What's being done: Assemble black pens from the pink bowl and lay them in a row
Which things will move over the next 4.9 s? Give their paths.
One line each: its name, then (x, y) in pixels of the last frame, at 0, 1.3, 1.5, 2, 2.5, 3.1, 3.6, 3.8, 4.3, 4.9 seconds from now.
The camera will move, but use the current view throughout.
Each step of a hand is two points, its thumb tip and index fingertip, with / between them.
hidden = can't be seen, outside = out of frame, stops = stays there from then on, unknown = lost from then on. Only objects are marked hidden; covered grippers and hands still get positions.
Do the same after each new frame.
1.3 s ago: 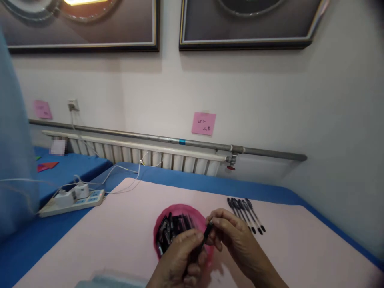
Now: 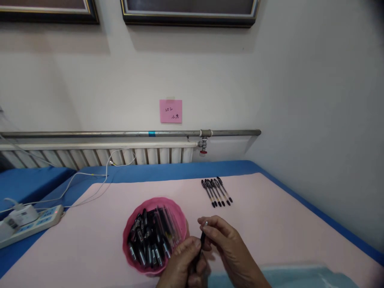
black pen: (199, 252) (199, 249) (200, 244) (201, 234) (214, 239) (200, 248) (180, 252) (181, 251) (181, 242) (221, 213)
black pen cap: hidden hidden hidden hidden hidden hidden (163, 220) (162, 220) (164, 218) (215, 198)
left hand: (199, 235)/(203, 248) (198, 233)/(204, 245) (197, 232)/(205, 245) (195, 235)/(204, 240) (169, 237)/(162, 239) (163, 221)/(158, 229) (162, 217)/(160, 218) (161, 217)/(161, 217) (172, 220)/(169, 223) (166, 222)/(165, 215)
right hand: (204, 224)/(198, 221) (204, 224)/(199, 219) (204, 225)/(201, 219) (198, 228)/(194, 224) (214, 214)/(208, 216) (195, 244)/(187, 233) (184, 268)/(182, 274) (184, 267)/(181, 272) (186, 260)/(185, 257) (228, 224)/(222, 222)

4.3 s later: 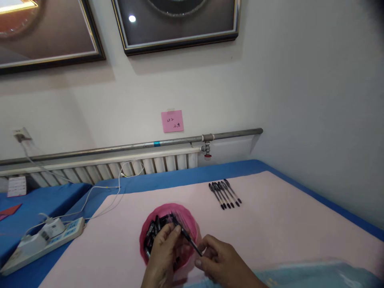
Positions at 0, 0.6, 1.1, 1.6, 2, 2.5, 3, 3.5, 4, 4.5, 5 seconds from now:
black pen: (193, 243) (229, 215) (244, 197) (199, 254) (198, 254) (204, 256) (205, 259) (205, 260) (206, 253) (203, 256) (201, 256)
black pen cap: (175, 222) (222, 200) (236, 182) (180, 228) (177, 228) (169, 226) (164, 224) (164, 223) (165, 219) (169, 219) (172, 220)
left hand: (182, 223)/(180, 226) (177, 226)/(176, 219) (183, 228)/(180, 223) (187, 225)/(187, 232) (184, 223)/(184, 232) (167, 219)/(168, 219) (162, 219)/(167, 220) (163, 219)/(171, 219) (166, 218)/(171, 216) (173, 222)/(173, 220) (177, 224)/(179, 219)
right hand: (199, 261)/(198, 258) (236, 224)/(231, 223) (251, 207)/(246, 208) (212, 272)/(209, 277) (211, 271)/(210, 278) (215, 268)/(213, 273) (214, 269)/(214, 277) (214, 269)/(215, 276) (212, 261)/(212, 270) (212, 266)/(212, 274) (212, 269)/(209, 276)

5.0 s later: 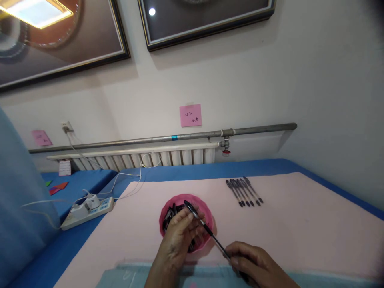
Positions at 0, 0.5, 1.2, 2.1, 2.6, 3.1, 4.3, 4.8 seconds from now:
black pen: (218, 244) (219, 243) (219, 239) (234, 216) (267, 189) (259, 189) (255, 191) (255, 191)
black pen cap: (191, 208) (195, 210) (203, 215) (223, 194) (261, 178) (251, 180) (246, 181) (246, 181)
left hand: (195, 212)/(197, 208) (200, 216)/(202, 213) (207, 221)/(210, 216) (204, 219)/(205, 213) (205, 220)/(203, 216) (191, 212)/(188, 208) (194, 216)/(191, 217) (188, 219)/(187, 217)
right hand: (229, 257)/(226, 263) (229, 258)/(225, 262) (227, 255)/(226, 259) (244, 230)/(238, 229) (270, 199)/(270, 198) (263, 196)/(265, 194) (225, 225)/(221, 230) (199, 215)/(196, 219)

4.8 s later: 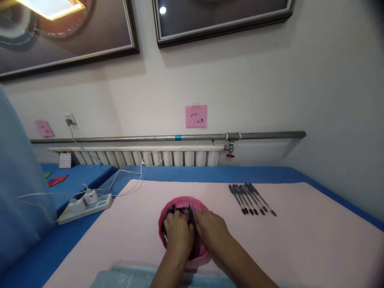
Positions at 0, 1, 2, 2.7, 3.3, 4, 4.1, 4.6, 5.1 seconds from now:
thin pen refill: hidden (165, 200) (165, 199) (189, 206) (167, 201) (152, 200) (152, 200) (158, 200) (158, 200)
clear pen barrel: hidden hidden (191, 225) (193, 218) (173, 212) (158, 210) (159, 209) (163, 211) (164, 212)
left hand: (188, 222)/(187, 220) (173, 203)/(170, 204) (174, 202)/(171, 204) (194, 214)/(194, 214) (170, 203)/(172, 200) (154, 201)/(156, 197) (155, 201)/(157, 198) (160, 201)/(162, 199) (161, 201)/(163, 199)

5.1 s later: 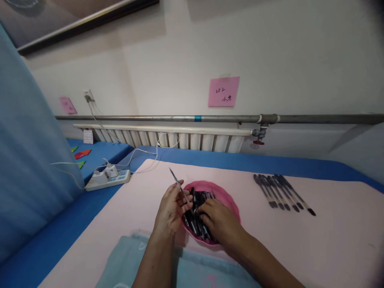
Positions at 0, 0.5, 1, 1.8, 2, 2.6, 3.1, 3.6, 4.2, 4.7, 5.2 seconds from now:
thin pen refill: (178, 182) (181, 183) (185, 189) (185, 189) (185, 188) (187, 189) (188, 188) (188, 188) (174, 181) (163, 179) (227, 191)
clear pen barrel: (184, 194) (188, 194) (197, 194) (198, 195) (199, 195) (200, 196) (201, 197) (200, 198) (182, 197) (167, 193) (223, 205)
left hand: (180, 183)/(182, 182) (187, 186)/(187, 184) (195, 189)/(192, 191) (198, 189)/(194, 191) (198, 188)/(194, 191) (201, 190)/(197, 192) (201, 189)/(197, 194) (201, 190)/(198, 193) (183, 185)/(181, 182) (169, 183)/(169, 182) (228, 204)/(229, 199)
right hand: (204, 214)/(198, 218) (212, 201)/(208, 201) (213, 198)/(211, 197) (214, 203)/(208, 198) (214, 202)/(209, 200) (212, 203)/(211, 206) (212, 206)/(211, 210) (209, 208)/(208, 210) (219, 202)/(216, 206) (222, 203)/(219, 207) (223, 210)/(218, 205)

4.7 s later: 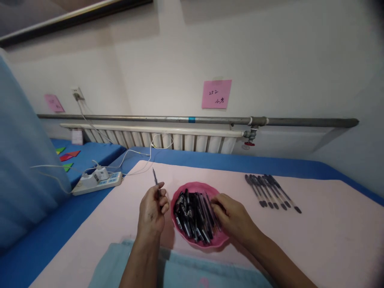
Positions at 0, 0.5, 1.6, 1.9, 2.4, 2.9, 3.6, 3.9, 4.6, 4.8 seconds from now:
thin pen refill: (156, 181) (219, 192) (304, 228) (247, 227) hidden hidden hidden hidden hidden hidden
clear pen barrel: (160, 195) (215, 206) (305, 258) (263, 269) (261, 274) (268, 281) (265, 281) (261, 271) (268, 274) (260, 266)
black pen grip with metal tip: hidden hidden hidden (222, 212) (236, 229) (255, 249) (251, 252) (247, 234) (251, 238) (246, 234)
left hand: (161, 185)/(162, 184) (220, 205)/(222, 199) (208, 183)/(206, 181) (223, 213)/(221, 209) (240, 226)/(233, 219) (267, 248)/(249, 242) (266, 270)/(257, 266) (204, 240)/(201, 237) (182, 219)/(182, 216) (177, 213)/(180, 210)
right hand: (215, 204)/(212, 208) (215, 212)/(211, 206) (302, 249)/(309, 258) (267, 276)/(275, 283) (263, 283)/outside (258, 277)/outside (257, 271)/(256, 282) (252, 251)/(255, 268) (256, 257)/(260, 271) (250, 252)/(252, 265)

